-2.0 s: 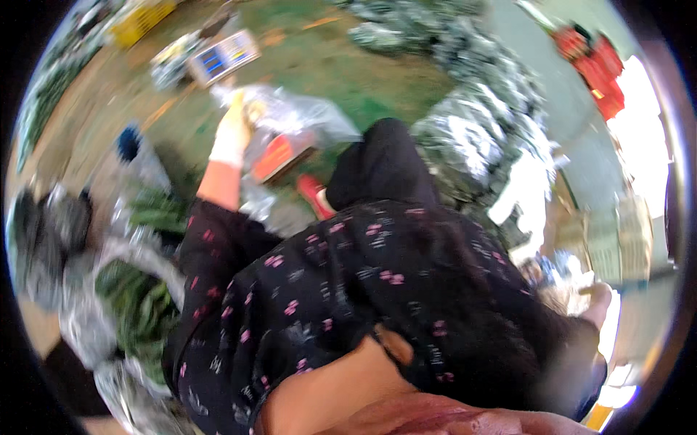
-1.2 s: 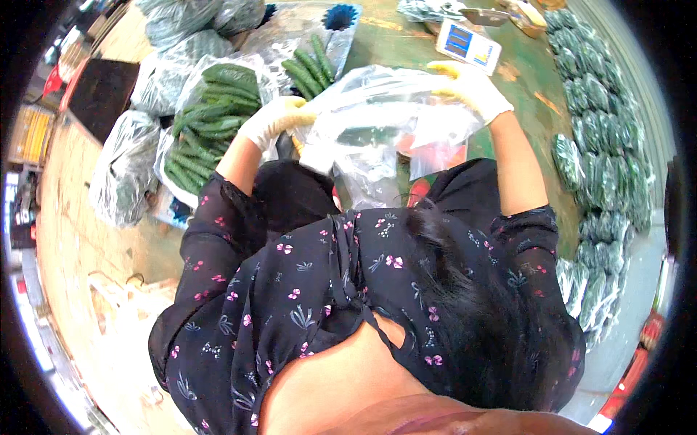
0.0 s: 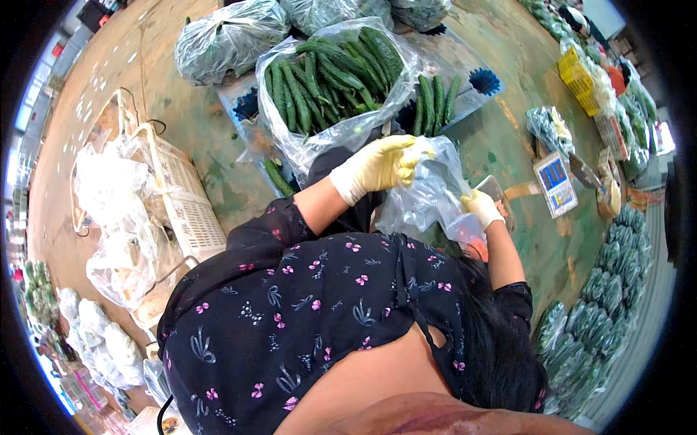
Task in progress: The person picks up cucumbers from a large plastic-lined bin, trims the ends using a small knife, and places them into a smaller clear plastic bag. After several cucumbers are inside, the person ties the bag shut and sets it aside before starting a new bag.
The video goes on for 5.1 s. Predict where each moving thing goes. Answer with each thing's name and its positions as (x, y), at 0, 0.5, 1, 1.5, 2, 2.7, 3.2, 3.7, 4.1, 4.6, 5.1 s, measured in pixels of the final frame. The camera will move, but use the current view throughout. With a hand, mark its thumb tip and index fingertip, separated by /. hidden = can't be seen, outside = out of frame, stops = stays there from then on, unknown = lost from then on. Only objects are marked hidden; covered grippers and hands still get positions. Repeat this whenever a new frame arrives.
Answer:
small clear plastic bag: (427, 190) (419, 178) (401, 169) (413, 177) (424, 188) (437, 194) (446, 206) (444, 192) (426, 216) (438, 213) (424, 184)
pair of long curved cucumbers: (338, 59) (338, 59) (328, 58) (393, 34) (532, 136) (465, 180) (539, 198) (447, 209) (408, 212) (425, 222) (426, 198)
left hand: (414, 140)/(433, 152) (428, 162)/(432, 177) (431, 197)/(434, 187) (425, 155)/(435, 173) (403, 120)/(427, 134) (424, 117)/(445, 137) (440, 155)/(451, 155) (415, 113)/(434, 108) (417, 165)/(424, 163) (440, 176)/(450, 170) (431, 161)/(431, 154)
right hand: (464, 199)/(468, 194) (394, 80)/(392, 66) (341, 87)/(351, 59) (408, 62)/(403, 56) (527, 156)/(510, 127) (450, 225)/(474, 204) (477, 223)/(501, 196) (454, 254)/(467, 229) (446, 271)/(461, 253) (461, 159)/(457, 156) (416, 128)/(439, 132)

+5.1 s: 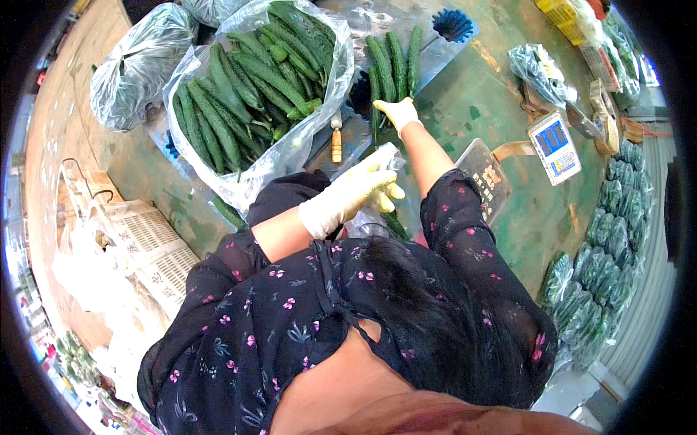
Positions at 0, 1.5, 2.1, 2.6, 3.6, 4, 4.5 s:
small clear plastic bag: (390, 201) (403, 223) (405, 210) (389, 217) (407, 215) (399, 191) (379, 220)
handful of green cucumbers: (390, 69) (392, 213) hidden hidden hidden hidden hidden
pair of green cucumbers: (376, 89) (376, 89) (385, 89) (415, 91) hidden hidden hidden
slender green cucumber: (414, 60) (414, 60) (414, 60) (414, 60) (414, 60) (418, 56) (462, 220)
left hand: (394, 175)/(394, 155) (389, 180)/(406, 156) (407, 195)/(411, 170) (396, 181)/(394, 150) (406, 191)/(411, 178) (393, 180)/(396, 184) (392, 173)/(398, 154)
right hand: (376, 105)/(405, 100) (403, 248)/(404, 231) (375, 127)/(407, 97) (413, 125)/(407, 117) (433, 118)/(432, 122) (404, 79)/(403, 84) (397, 206)/(390, 196)

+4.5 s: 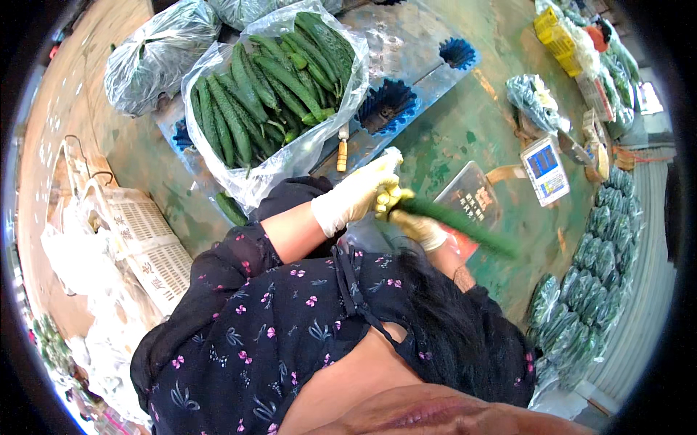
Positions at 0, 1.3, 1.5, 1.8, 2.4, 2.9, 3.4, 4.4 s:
small clear plastic bag: (379, 223) (359, 191) (356, 189) (355, 190) (393, 227) (384, 242) (368, 233) (395, 215)
pair of long cucumbers: hidden (292, 24) (280, 46) (280, 55) (353, 70) (471, 168) (401, 201) hidden
left hand: (394, 179)/(400, 164) (416, 200)/(417, 210) (416, 197)/(419, 206) (411, 199)/(414, 208) (406, 184)/(406, 187) (398, 178)/(405, 183) (380, 152)/(397, 160) (400, 186)/(404, 181)
right hand: (394, 213)/(388, 204) (300, 53)/(303, 52) (296, 67)/(306, 53) (292, 76)/(298, 67) (402, 106)/(379, 107) (432, 206)/(420, 175) (395, 235)/(393, 217) (342, 63)/(354, 46)

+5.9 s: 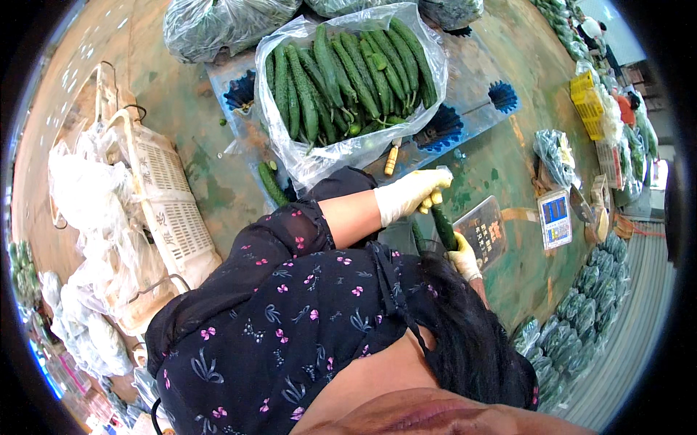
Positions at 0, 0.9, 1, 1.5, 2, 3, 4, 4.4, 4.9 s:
small clear plastic bag: (419, 231) (427, 238) (421, 238) (425, 238) (414, 222) (438, 238) hidden hidden (422, 237)
dark green cucumber: (443, 226) (472, 235) (451, 236) hidden hidden hidden hidden hidden hidden
long green cucumber: hidden hidden hidden (350, 74) (346, 64) (417, 61) hidden hidden hidden
straight green cucumber: hidden hidden hidden hidden hidden (318, 76) (318, 76) (325, 76) (478, 234)
left hand: (450, 178)/(450, 182) (454, 173)/(452, 180) (449, 172)/(445, 180) (454, 198)/(455, 198) (462, 206)/(458, 212) (457, 212)/(456, 211) (443, 225)/(448, 225) (450, 219)/(456, 217) (451, 178)/(448, 193)
right hand: (443, 256)/(445, 233) (457, 248)/(467, 226) (447, 255)/(452, 232) (461, 212)/(456, 209) (334, 106)/(346, 74) (454, 108)/(430, 115) (316, 123)/(333, 93) (353, 93)/(344, 96) (437, 235)/(440, 211)

